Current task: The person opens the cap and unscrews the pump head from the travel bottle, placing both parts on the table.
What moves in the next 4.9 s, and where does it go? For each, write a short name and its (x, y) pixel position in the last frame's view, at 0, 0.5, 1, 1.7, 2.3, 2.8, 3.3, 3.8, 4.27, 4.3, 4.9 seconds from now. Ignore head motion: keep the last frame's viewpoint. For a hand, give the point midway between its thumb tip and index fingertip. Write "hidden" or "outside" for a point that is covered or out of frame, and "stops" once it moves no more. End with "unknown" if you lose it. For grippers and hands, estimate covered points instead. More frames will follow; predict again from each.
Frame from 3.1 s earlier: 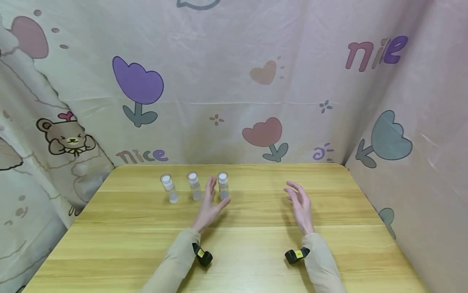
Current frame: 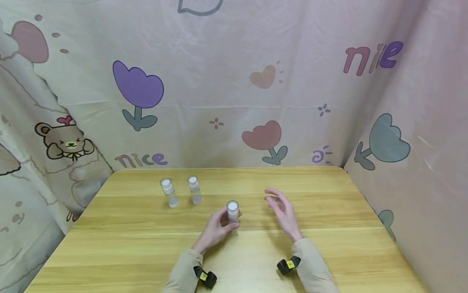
clear plastic cap: (233, 208) (232, 207) (232, 208) (233, 208) (232, 208) (233, 203) (238, 197) (250, 192) (276, 190) (277, 190) (289, 193)
right hand: (263, 197) (232, 204) (222, 210) (222, 211) (223, 211) (224, 208) (228, 201) (242, 195) (267, 190) (269, 190) (281, 192)

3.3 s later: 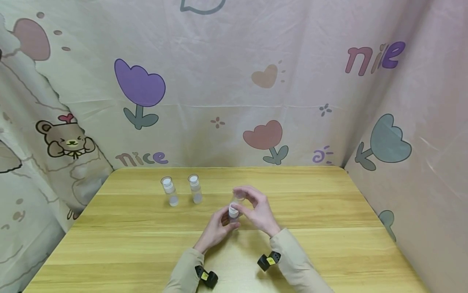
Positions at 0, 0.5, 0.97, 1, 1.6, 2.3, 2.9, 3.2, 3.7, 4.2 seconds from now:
clear plastic cap: (239, 196) (252, 191) (277, 189) (279, 189) (290, 192) (293, 194) stops
right hand: (229, 200) (243, 194) (268, 190) (270, 190) (281, 192) (285, 194) (285, 195) (285, 195) (287, 191) (249, 194)

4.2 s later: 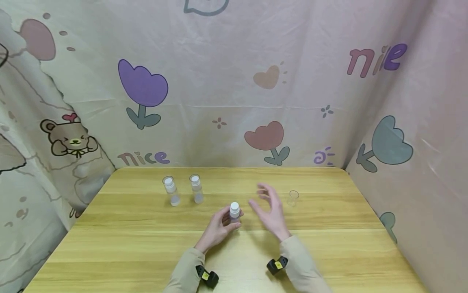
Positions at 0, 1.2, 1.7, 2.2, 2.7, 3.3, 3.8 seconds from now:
right hand: (250, 194) (227, 211) stops

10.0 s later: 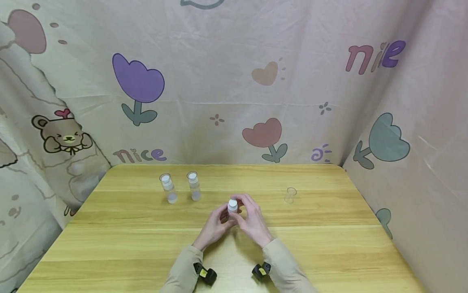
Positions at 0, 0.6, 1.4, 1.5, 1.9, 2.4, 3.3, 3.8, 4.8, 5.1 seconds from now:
white pump head: (233, 206) (232, 205) (232, 205) (232, 205) (233, 205) (235, 202) (258, 194) (266, 198) stops
right hand: (226, 208) (224, 208) (225, 208) (225, 207) (225, 208) (229, 204) (253, 194) (262, 198) stops

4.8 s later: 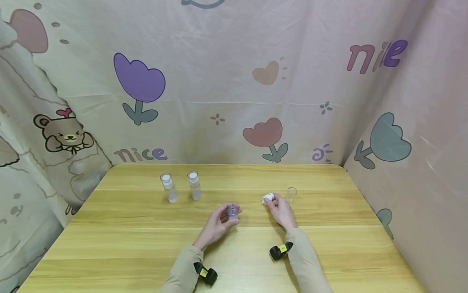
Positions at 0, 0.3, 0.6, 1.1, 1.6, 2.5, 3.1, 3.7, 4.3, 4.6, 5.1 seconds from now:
small clear travel bottle: (233, 213) (233, 213) (233, 214) (233, 213) (233, 212) (232, 187) stops
left hand: (234, 216) (234, 216) (234, 216) (234, 216) (233, 213) (231, 186) (232, 188) (215, 177) (189, 180) stops

